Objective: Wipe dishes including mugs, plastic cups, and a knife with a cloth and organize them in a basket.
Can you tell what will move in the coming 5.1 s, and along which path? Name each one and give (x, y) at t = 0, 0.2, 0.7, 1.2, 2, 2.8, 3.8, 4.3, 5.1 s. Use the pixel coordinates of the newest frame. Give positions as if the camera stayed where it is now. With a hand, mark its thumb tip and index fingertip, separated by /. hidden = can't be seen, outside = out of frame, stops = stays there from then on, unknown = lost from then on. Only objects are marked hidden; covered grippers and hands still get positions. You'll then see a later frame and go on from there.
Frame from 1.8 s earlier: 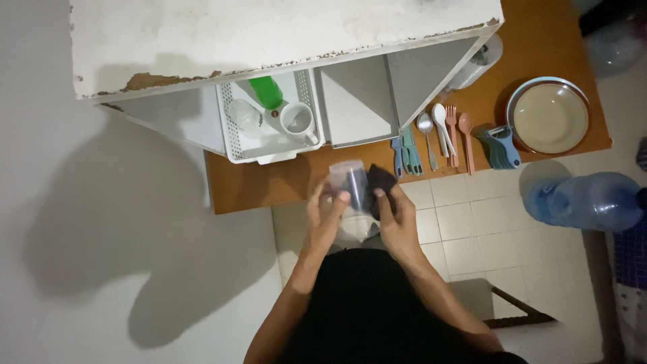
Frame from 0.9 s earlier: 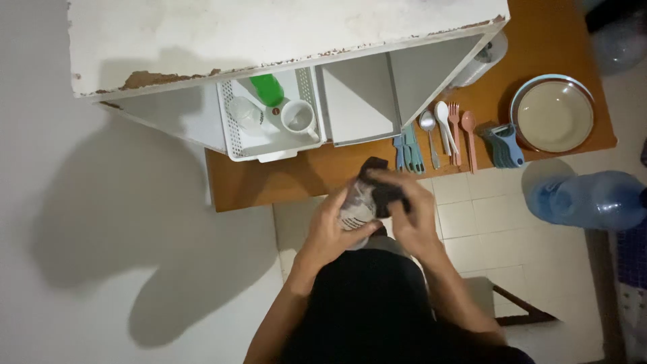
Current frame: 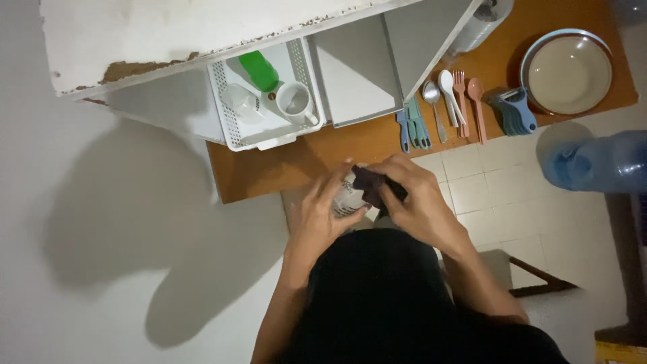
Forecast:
clear plastic cup: (349, 197) (352, 193) (347, 189) (336, 194) (319, 180) (340, 190) (333, 190) (329, 189) (329, 170)
black cloth: (378, 188) (385, 175) (372, 186) (365, 193) (332, 208) (342, 201) (339, 208) (336, 211) (357, 191)
left hand: (369, 211)/(350, 159) (369, 213)/(342, 169) (325, 178)/(335, 161) (307, 178)/(348, 181) (302, 172)/(329, 166) (325, 180)/(335, 155) (310, 174)/(340, 165) (313, 176)/(337, 163) (340, 176)/(320, 159)
right hand: (381, 186)/(367, 166) (385, 177)/(376, 158) (372, 191)/(366, 162) (375, 197)/(358, 180) (347, 225)/(321, 193) (349, 222)/(343, 182) (350, 228)/(343, 197) (350, 227)/(343, 203) (380, 203)/(369, 173)

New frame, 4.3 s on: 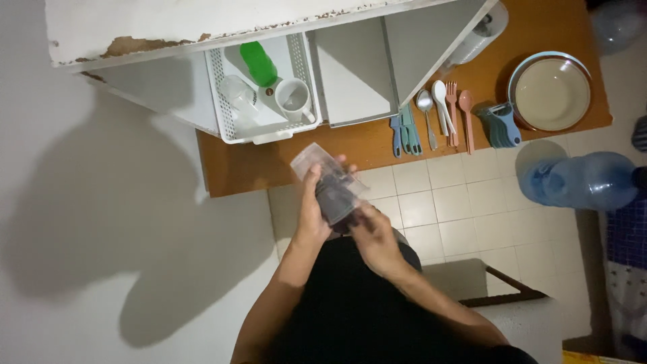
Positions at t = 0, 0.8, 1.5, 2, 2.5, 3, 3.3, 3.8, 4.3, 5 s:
clear plastic cup: (328, 182) (328, 163) (345, 192) (361, 189) (357, 193) (355, 183) (342, 191) (299, 173) (285, 125) (256, 99)
black cloth: (336, 202) (359, 182) (350, 165) (372, 160) (366, 170) (366, 168) (368, 160) (379, 137) stops
white plastic basket: (264, 89) (264, 89) (264, 89) (264, 89) (264, 89) (264, 89) (264, 89) (264, 89) (264, 89) (277, 98)
left hand: (313, 168)/(335, 158) (339, 169)/(319, 153) (327, 178)/(340, 161) (356, 181)/(358, 172) (343, 177)/(348, 166) (355, 180)/(343, 165) (341, 187)/(337, 182) (312, 183)/(289, 164) (256, 144)/(256, 140) (271, 135)/(272, 127)
right hand: (347, 220)/(341, 196) (380, 195)/(371, 165) (362, 172)/(354, 158) (382, 174)/(376, 150) (379, 179)/(383, 171) (367, 174)/(367, 156) (374, 158)/(372, 145) (343, 146)/(345, 138) (280, 139)/(301, 107) (250, 113)/(266, 78)

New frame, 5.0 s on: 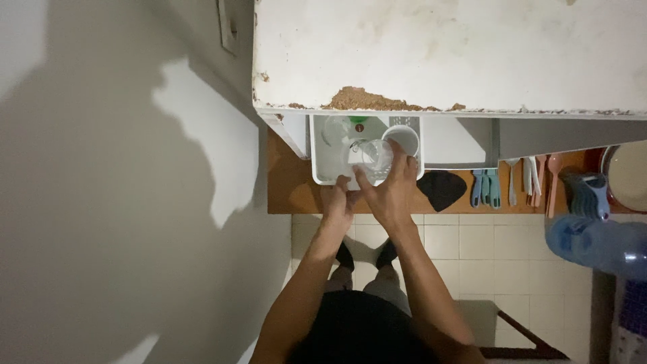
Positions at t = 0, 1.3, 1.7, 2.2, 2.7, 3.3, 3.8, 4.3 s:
white plastic basket: (366, 145) (365, 150) (366, 147) (359, 137) (386, 148) stops
left hand: (347, 179)/(348, 169) (344, 194)/(343, 183) (347, 185)/(341, 176) (338, 165)/(336, 161) (424, 213)/(426, 208) (620, 144)/(595, 135) (628, 117)/(606, 120) (631, 149)/(593, 136)
right hand: (358, 170)/(390, 141) (347, 187)/(376, 157) (375, 218)/(393, 194) (379, 223)/(392, 204) (471, 220)/(487, 206) outside (641, 138)/outside outside

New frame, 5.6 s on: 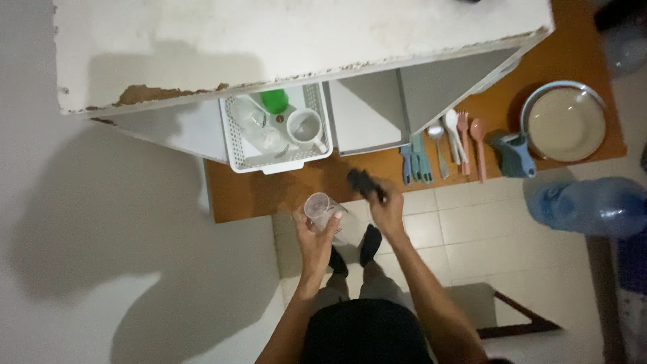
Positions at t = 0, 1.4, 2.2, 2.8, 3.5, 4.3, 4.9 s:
clear plastic cup: (330, 215) (334, 242) (321, 229) (340, 244) (326, 232) (333, 226) (314, 209)
black cloth: (365, 185) (353, 205) (333, 222) (358, 210) (347, 212) (350, 196) (378, 203)
left hand: (337, 217)/(312, 204) (310, 233)/(333, 209) (317, 228)/(330, 207) (351, 247)/(343, 214) (313, 223)/(330, 203) (319, 216)/(329, 199) (289, 204)/(311, 191)
right hand: (371, 192)/(370, 182) (362, 215)/(356, 207) (326, 258)/(326, 221) (361, 238)/(352, 204) (353, 247)/(338, 236) (354, 229)/(345, 204) (375, 225)/(383, 198)

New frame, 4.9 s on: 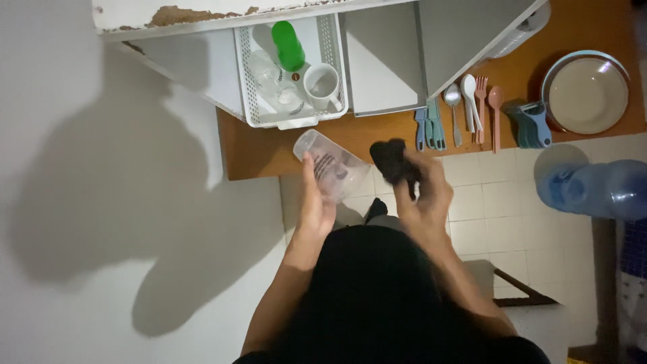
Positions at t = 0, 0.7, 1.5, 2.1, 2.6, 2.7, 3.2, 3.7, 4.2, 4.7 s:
clear plastic cup: (331, 166) (352, 177) (358, 185) (353, 190) (350, 184) (333, 179) (360, 192) (359, 190) (359, 181) (384, 195)
black cloth: (394, 164) (358, 185) (355, 178) (357, 190) (355, 200) (354, 213) (381, 177) (371, 164) (376, 169) (402, 148)
left hand: (306, 158)/(327, 149) (333, 165)/(345, 144) (343, 170)/(343, 155) (345, 169)/(346, 153) (340, 169)/(356, 164) (322, 163)/(320, 149) (355, 184)/(341, 145) (350, 182)/(356, 163) (349, 167)/(359, 151) (383, 179)/(386, 182)
right hand: (395, 179)/(406, 151) (359, 206)/(355, 177) (357, 202)/(343, 177) (360, 218)/(350, 190) (351, 221)/(348, 193) (361, 223)/(354, 197) (389, 181)/(377, 152) (372, 181)/(368, 148) (382, 193)/(371, 170) (409, 169)/(406, 140)

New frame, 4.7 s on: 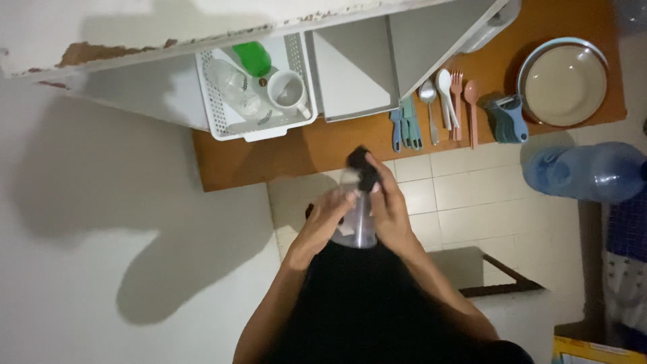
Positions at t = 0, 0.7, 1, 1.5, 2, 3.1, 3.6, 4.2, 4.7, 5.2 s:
clear plastic cup: (354, 210) (329, 193) (330, 190) (299, 153) (255, 108) (223, 120) (223, 120) hidden hidden hidden
black cloth: (362, 169) (362, 133) (376, 134) stops
white plastic basket: (256, 87) (256, 87) (256, 87) (256, 87) (262, 92) (250, 103) (263, 97) (305, 109) stops
left hand: (349, 196)/(357, 194) (317, 183)/(332, 186) (308, 177)/(318, 170) (248, 123)/(258, 125) (263, 132)/(262, 127) (254, 149)/(250, 140) (257, 139)/(260, 139) (426, 135)/(430, 132) (509, 30)/(504, 35) (515, 21)/(506, 31)
right hand: (372, 188)/(365, 160) (358, 147)/(357, 127) (342, 169)/(341, 155) (295, 168)/(317, 128) (251, 127)/(274, 87) (253, 165)/(255, 143) (291, 173)/(294, 157) (462, 120)/(466, 103) (530, 30)/(539, 9) (533, 30)/(533, 20)

